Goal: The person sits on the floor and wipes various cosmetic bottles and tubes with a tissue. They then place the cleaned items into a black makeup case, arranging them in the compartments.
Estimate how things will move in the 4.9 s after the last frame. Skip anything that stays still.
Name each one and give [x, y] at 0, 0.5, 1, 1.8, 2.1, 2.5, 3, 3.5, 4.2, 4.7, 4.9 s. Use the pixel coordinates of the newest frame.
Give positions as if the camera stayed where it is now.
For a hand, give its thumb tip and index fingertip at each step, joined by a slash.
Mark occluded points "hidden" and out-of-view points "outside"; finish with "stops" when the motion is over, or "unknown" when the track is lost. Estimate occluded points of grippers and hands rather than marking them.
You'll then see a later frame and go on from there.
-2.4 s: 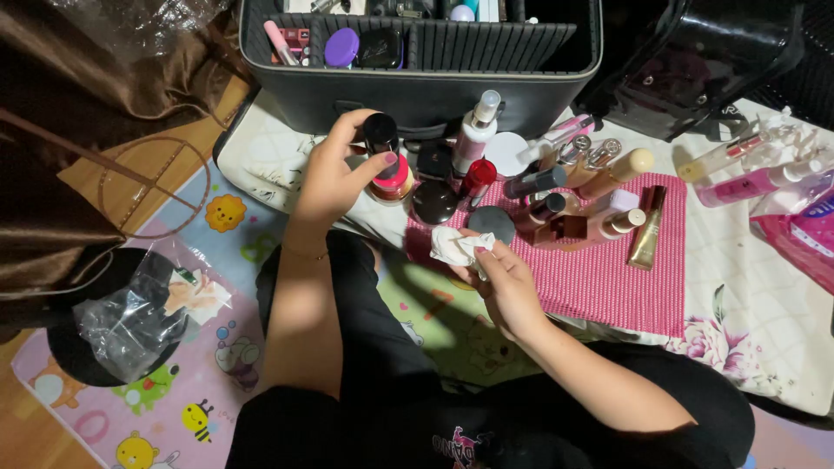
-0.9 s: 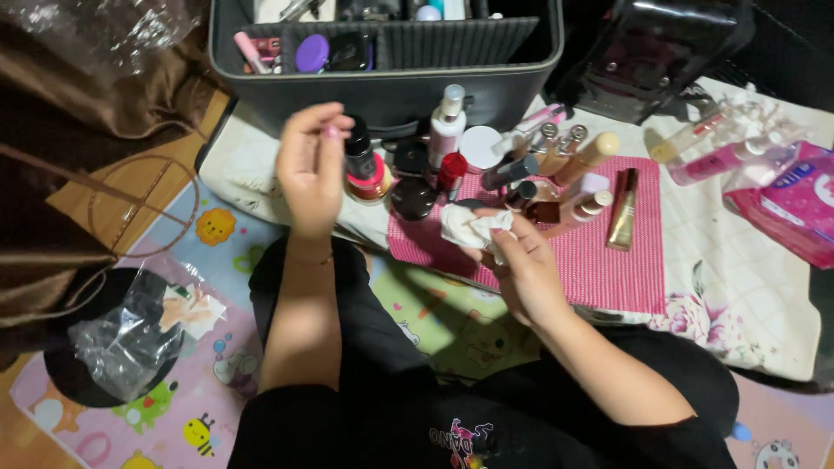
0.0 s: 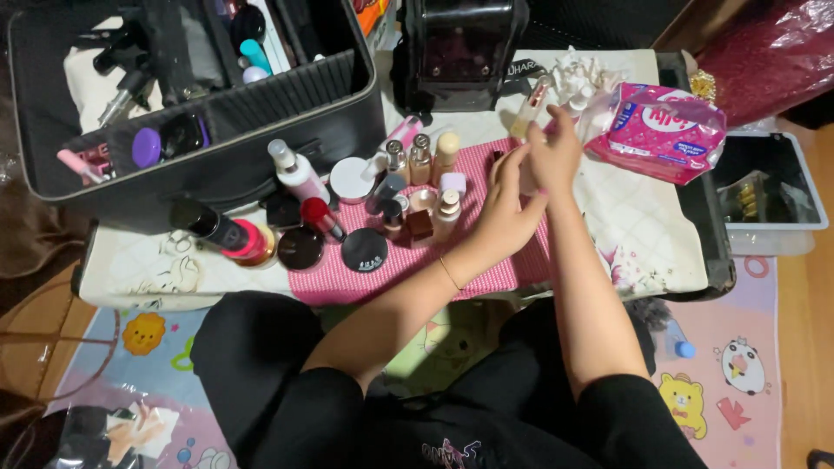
crumpled white tissue: [529, 176] [507, 155] [506, 205] [374, 205] [350, 189] [371, 221] [351, 196] [352, 237] [360, 243] [357, 219] [334, 233]
clear spray bottle with yellowish liquid: [530, 108] [532, 106] [479, 133] [355, 226] [342, 216] [353, 245] [331, 237] [307, 229] [322, 231] [344, 253] [323, 249]
left hand: [545, 194]/[529, 145] [534, 223]/[522, 176] [484, 224]/[478, 174] [360, 249]/[366, 225] [350, 251]/[360, 255] [338, 237]/[360, 262] [326, 235]/[353, 222] [289, 224]/[320, 222] [300, 234]/[327, 230] [317, 226]/[342, 213] [298, 215]/[320, 214]
right hand: [531, 125]/[550, 107] [524, 101]/[538, 94] [477, 138]/[495, 105] [356, 273]/[354, 221] [331, 266]/[309, 229] [353, 238]/[352, 223] [341, 252]/[312, 220] [345, 287]/[313, 267] [362, 299]/[337, 273] [371, 217]/[375, 213] [336, 263]/[322, 257]

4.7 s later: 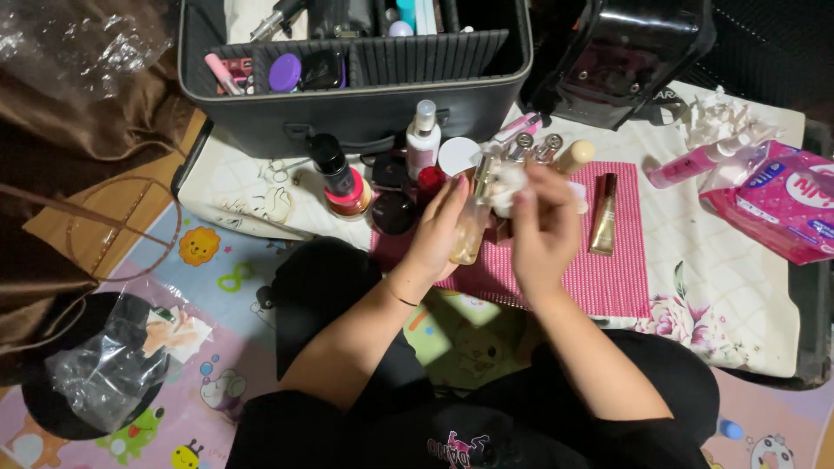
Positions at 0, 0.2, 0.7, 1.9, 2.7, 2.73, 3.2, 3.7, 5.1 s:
crumpled white tissue: [506, 185] [482, 192] [490, 186] [490, 187] [444, 239] [446, 238] [439, 226] [463, 203] [533, 168]
clear spray bottle with yellowish liquid: [473, 215] [456, 204] [474, 242] [476, 239] [461, 195] [462, 195] [454, 187] [466, 221] [485, 221]
left hand: [464, 180]/[483, 176] [450, 163]/[466, 170] [471, 198]/[488, 197] [479, 208]/[494, 210] [455, 166]/[467, 172] [459, 169]/[470, 175] [428, 157]/[462, 162] [459, 187]/[480, 186] [483, 189]/[496, 183]
right hand: [521, 187]/[527, 184] [470, 222]/[464, 210] [489, 220]/[480, 206] [496, 211]/[485, 205] [432, 285]/[436, 259] [441, 275]/[441, 254] [449, 257]/[433, 247] [478, 233]/[467, 226] [545, 181]/[539, 170]

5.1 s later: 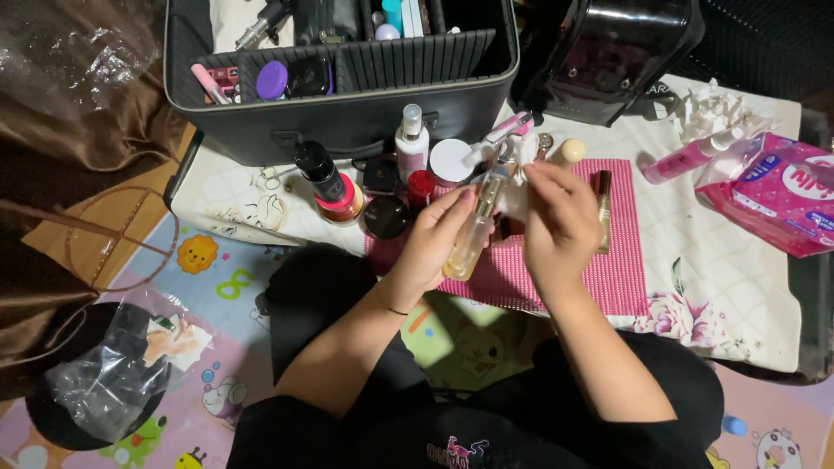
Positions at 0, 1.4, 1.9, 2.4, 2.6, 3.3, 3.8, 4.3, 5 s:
crumpled white tissue: [521, 169] [437, 233] [420, 260] [431, 220] [472, 178] [535, 211] [483, 215] [455, 222] [470, 236]
clear spray bottle with yellowish liquid: [476, 224] [439, 200] [438, 203] [450, 210] [471, 239] [406, 180] [379, 192] stops
left hand: [472, 192]/[487, 185] [425, 166]/[458, 180] [421, 165]/[451, 180] [444, 170]/[469, 172] [471, 198]/[483, 197] [397, 167]/[392, 135] [386, 197]/[372, 174] [390, 201]/[365, 163] [397, 207]/[378, 171]
right hand: [535, 182]/[528, 172] [448, 255]/[440, 249] [442, 283]/[425, 278] [454, 242]/[436, 237] [497, 198]/[477, 190] [543, 200]/[549, 181] [491, 213]/[493, 191] [463, 225]/[463, 202] [472, 220]/[476, 198]

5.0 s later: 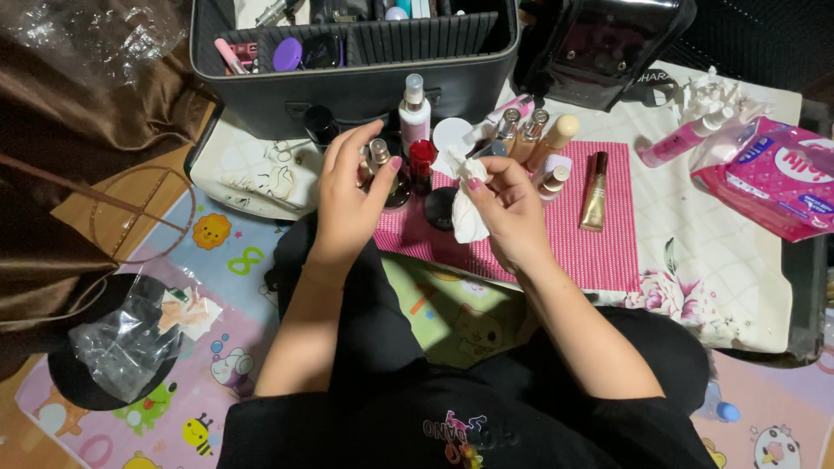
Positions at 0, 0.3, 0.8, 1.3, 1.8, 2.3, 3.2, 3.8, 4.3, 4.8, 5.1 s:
crumpled white tissue: [467, 195] [519, 172] [668, 177] [642, 175] [658, 169] [531, 175] [449, 99] [429, 155] [443, 133] [454, 143] [463, 100]
gold cosmetic tube: [596, 191] [596, 191] [596, 191] [611, 173] [612, 208] [484, 166] [437, 167] [425, 144] [433, 166] [445, 166] [449, 171]
left hand: [398, 163]/[381, 126] [490, 188]/[504, 165] [590, 224]/[604, 213] [604, 214]/[603, 187] [605, 219]/[606, 198] [490, 122]/[496, 113] [436, 117]/[443, 98] [414, 110]/[432, 88] [438, 118]/[455, 97] [445, 121]/[464, 103] [449, 127]/[461, 111]
right hand: [468, 179]/[473, 160] [538, 167]/[536, 145] [676, 176]/[696, 169] [658, 172]/[672, 170] [658, 173]/[680, 167] [523, 180]/[536, 156] [460, 133]/[446, 118] [441, 179]/[425, 168] [455, 157]/[438, 144] [466, 165]/[449, 157] [473, 127]/[459, 112]

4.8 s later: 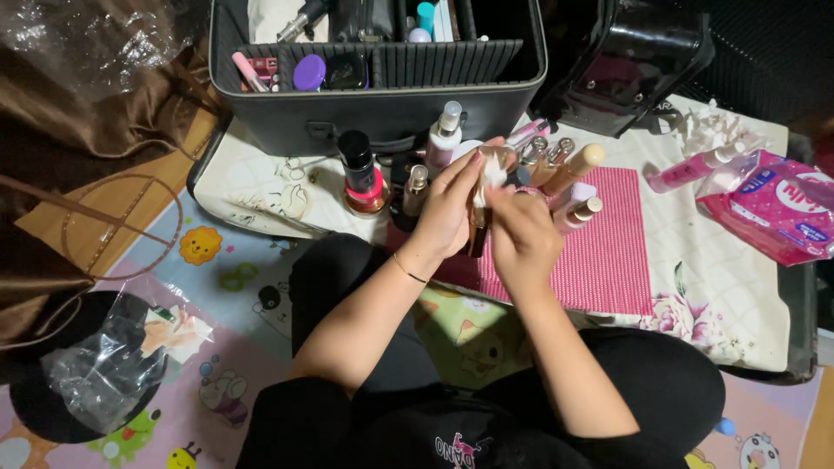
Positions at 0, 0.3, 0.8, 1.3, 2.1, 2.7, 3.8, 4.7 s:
crumpled white tissue: [490, 179] [503, 138] [524, 142] [525, 138] [470, 204] [482, 172] [458, 215] [498, 218]
gold cosmetic tube: [482, 202] [482, 205] [487, 198] [494, 209] [474, 211] [475, 220] [469, 201] [491, 148]
left hand: [482, 157]/[498, 139] [481, 161]/[491, 145] [482, 156]/[496, 138] [488, 167]/[499, 154] [454, 150]/[487, 148] [470, 154]/[505, 146] [449, 144]/[490, 141] [491, 131]/[491, 82]
right hand: [500, 200]/[487, 193] [509, 163]/[500, 150] [535, 172]/[535, 154] [531, 173]/[533, 157] [486, 228]/[473, 220] [497, 193]/[481, 183] [484, 233]/[465, 227] [494, 202]/[494, 195]

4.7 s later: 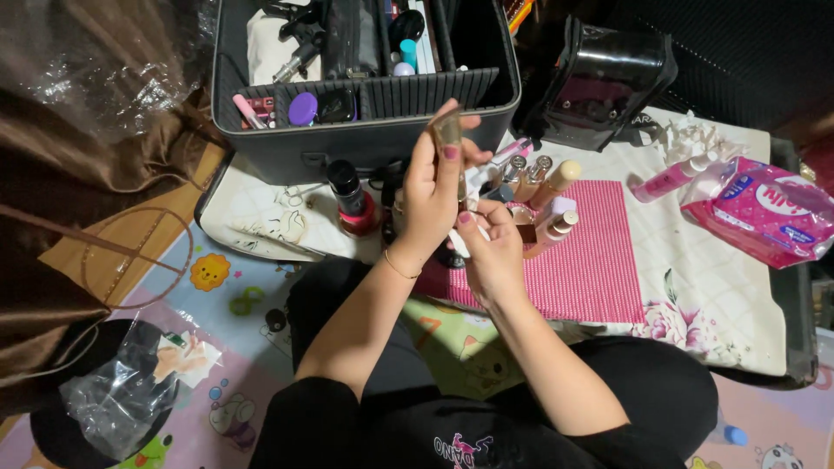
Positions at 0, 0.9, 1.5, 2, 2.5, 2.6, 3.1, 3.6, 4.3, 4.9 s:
crumpled white tissue: [469, 224] [604, 204] [580, 254] stops
gold cosmetic tube: [452, 159] [487, 170] [662, 175] [586, 196] [578, 196] stops
beige foundation bottle with silver cap: [533, 179] [533, 179] [533, 179] [533, 179] [533, 179] [533, 179] [533, 179] [530, 166] [533, 159] [486, 53]
left hand: [449, 144]/[448, 101] [485, 133]/[501, 109] [686, 167]/[696, 145] [570, 139]/[586, 127] [512, 170]/[526, 160] [506, 172]/[519, 159] [502, 178]/[514, 167] [512, 174]/[508, 139] [511, 186]/[511, 147] [507, 188]/[503, 152]
right hand: [465, 210]/[468, 204] [612, 226]/[620, 202] [605, 198]/[621, 188] [568, 203]/[579, 203] [559, 212]/[567, 207] [561, 215]/[571, 206] [619, 212]/[623, 179] [537, 188]/[535, 147] [543, 172]/[545, 149] [506, 65]/[501, 37]

